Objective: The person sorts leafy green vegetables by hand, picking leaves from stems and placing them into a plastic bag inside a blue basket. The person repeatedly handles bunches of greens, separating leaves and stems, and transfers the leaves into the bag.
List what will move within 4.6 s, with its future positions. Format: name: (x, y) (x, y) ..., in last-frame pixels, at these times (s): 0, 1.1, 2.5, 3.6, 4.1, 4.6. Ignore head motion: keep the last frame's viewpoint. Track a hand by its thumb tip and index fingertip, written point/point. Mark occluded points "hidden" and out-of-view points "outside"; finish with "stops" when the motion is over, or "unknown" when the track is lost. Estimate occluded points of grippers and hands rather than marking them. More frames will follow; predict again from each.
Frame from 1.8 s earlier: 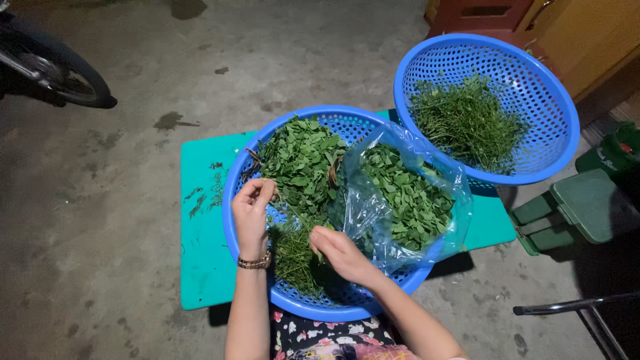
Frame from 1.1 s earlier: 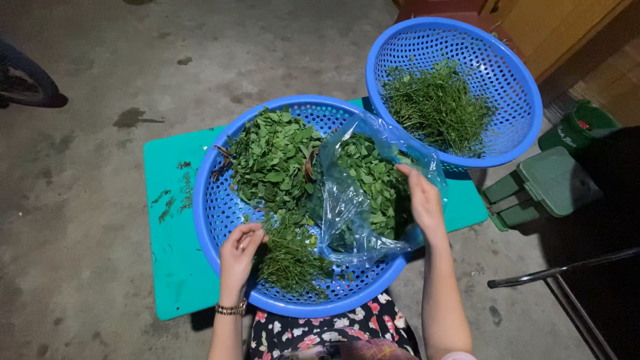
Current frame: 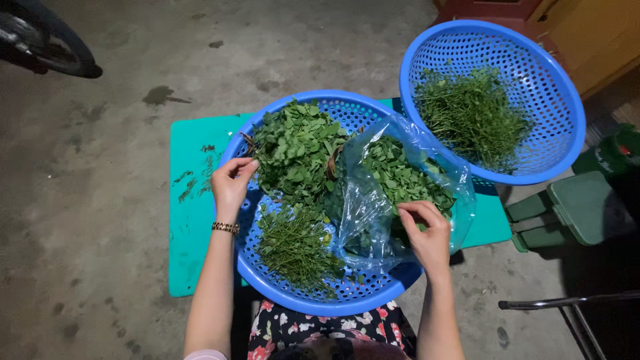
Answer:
large leafy green sprig: (277, 152) (282, 174) (300, 233) (366, 219) (361, 218) (353, 214)
left hand: (255, 163)/(252, 160) (267, 177)/(258, 167) (287, 198)/(290, 199) (367, 228)/(368, 218) (359, 207)/(352, 206) (288, 226)/(277, 214)
right hand: (401, 211)/(401, 207) (362, 219)/(359, 212) (307, 215)/(312, 214) (368, 187)/(374, 188) (370, 189)/(374, 189) (375, 187)/(381, 187)

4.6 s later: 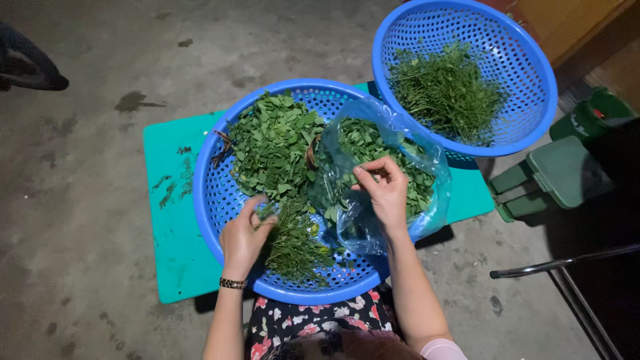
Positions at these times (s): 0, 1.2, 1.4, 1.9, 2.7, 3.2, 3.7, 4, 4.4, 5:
large leafy green sprig: (338, 200) (305, 193) (299, 189) (309, 191) (334, 200) (294, 193) hidden hidden hidden hidden
leafy green sprig: hidden hidden hidden hidden hidden hidden (239, 280) (251, 264) (292, 224) (286, 223)
left hand: (275, 219)/(263, 208) (311, 152)/(308, 150) (292, 147)/(289, 145) (304, 156)/(302, 155) (342, 167)/(340, 168) (288, 153)/(287, 154) (259, 236)/(246, 218) (256, 204)/(263, 195) (269, 181)/(283, 168) (284, 233)/(262, 197)
right hand: (357, 171)/(363, 170) (411, 169)/(417, 169) (398, 165)/(401, 164) (343, 189)/(348, 185) (351, 178)/(348, 176) (361, 208)/(365, 224) (381, 168)/(385, 151) (383, 181)/(383, 149) (355, 188)/(357, 176) (297, 227)/(302, 222)

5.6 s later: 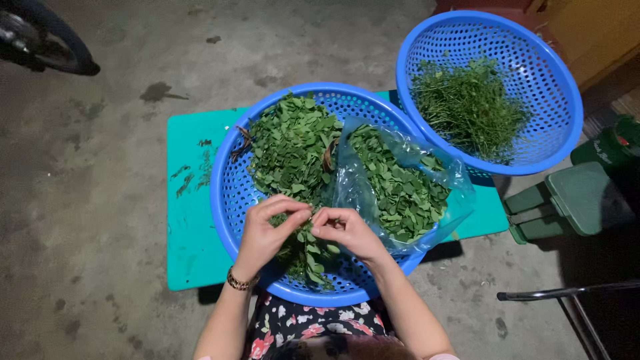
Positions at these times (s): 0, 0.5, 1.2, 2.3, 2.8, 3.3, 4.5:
leafy green sprig: (313, 246) (314, 236) (235, 183) hidden hidden hidden hidden
leafy green sprig: hidden hidden hidden hidden (268, 181) (299, 194) (260, 212)
left hand: (304, 215)/(306, 207) (299, 198)/(300, 194) (219, 170)/(221, 169) (303, 249)/(296, 235) (254, 175)/(248, 166) (266, 177)/(262, 170) (248, 207)/(244, 203)
right hand: (312, 231)/(314, 233) (305, 212)/(299, 225) (361, 220)/(356, 234) (432, 152)/(439, 136) (394, 186)/(396, 167) (377, 184)/(372, 172) (395, 180)/(401, 170)

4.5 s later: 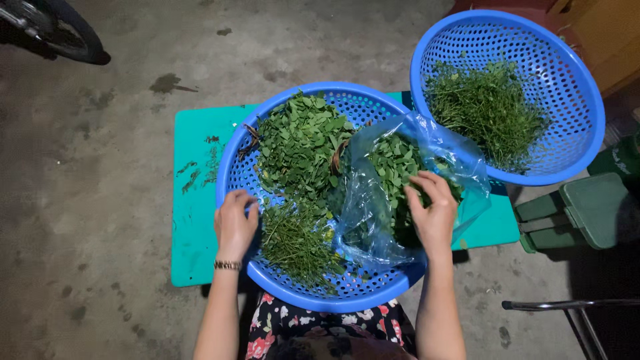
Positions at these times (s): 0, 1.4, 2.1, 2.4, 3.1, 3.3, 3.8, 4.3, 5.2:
thin green sprig: hidden (314, 233) (284, 239) hidden hidden hidden hidden hidden hidden
small leafy green sprig: hidden hidden hidden hidden (289, 193) (326, 205) (380, 209) (386, 211) (315, 188)
left hand: (256, 207)/(252, 202) (309, 218)/(311, 214) (269, 224)/(269, 223) (253, 216)/(252, 207) (276, 187)/(273, 184) (313, 198)/(312, 189) (370, 208)/(366, 194) (379, 210)/(381, 199) (299, 183)/(299, 182)
right hand: (408, 189)/(415, 179) (317, 224)/(317, 211) (344, 238)/(342, 233) (405, 190)/(414, 177) (400, 202)/(403, 199) (375, 203)/(376, 189) (384, 206)/(381, 199) (392, 212)/(392, 205) (414, 195)/(415, 192)

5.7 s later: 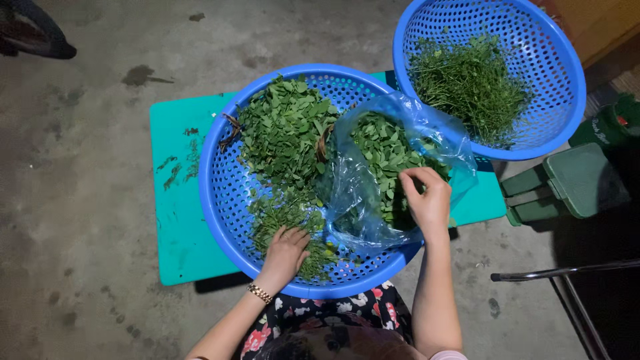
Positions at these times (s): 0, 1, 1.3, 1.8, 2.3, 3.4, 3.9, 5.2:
leafy green sprig: hidden (290, 185) (290, 181) (317, 189) (371, 178) (388, 180) (368, 144) (389, 171)
left hand: (309, 252)/(308, 235) (279, 185)/(276, 184) (271, 180)/(269, 177) (304, 181)/(303, 178) (344, 147)/(341, 147) (385, 161)/(385, 154) (351, 131)/(350, 129) (383, 164)/(385, 153)
right hand: (404, 176)/(406, 172) (415, 173)/(417, 169) (401, 172)/(403, 165) (313, 193)/(308, 172) (365, 168)/(372, 164) (388, 185)/(404, 138) (406, 170)/(409, 166) (407, 171)/(424, 133)

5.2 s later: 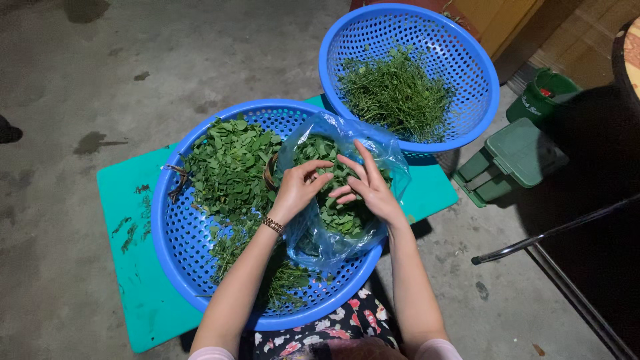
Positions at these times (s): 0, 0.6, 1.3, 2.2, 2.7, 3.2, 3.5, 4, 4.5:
leafy green sprig: (336, 182) (332, 183) (264, 256) hidden hidden hidden hidden hidden hidden
tiny green sprig: hidden hidden hidden hidden (270, 220) (267, 236) (264, 235) (261, 239) (266, 244)
left hand: (329, 177)/(330, 167) (320, 171)/(319, 171) (253, 250)/(251, 248) (238, 239)/(240, 234) (265, 218)/(262, 218) (257, 239)/(259, 234) (258, 242)/(258, 234) (255, 244)/(250, 241) (262, 255)/(258, 246)
right hand: (351, 179)/(358, 142) (342, 180)/(343, 179) (363, 178)/(358, 169) (350, 196)/(348, 184) (360, 200)/(355, 194) (279, 237)/(278, 232) (275, 237)/(272, 231) (282, 230)/(283, 224) (276, 237)/(273, 230)

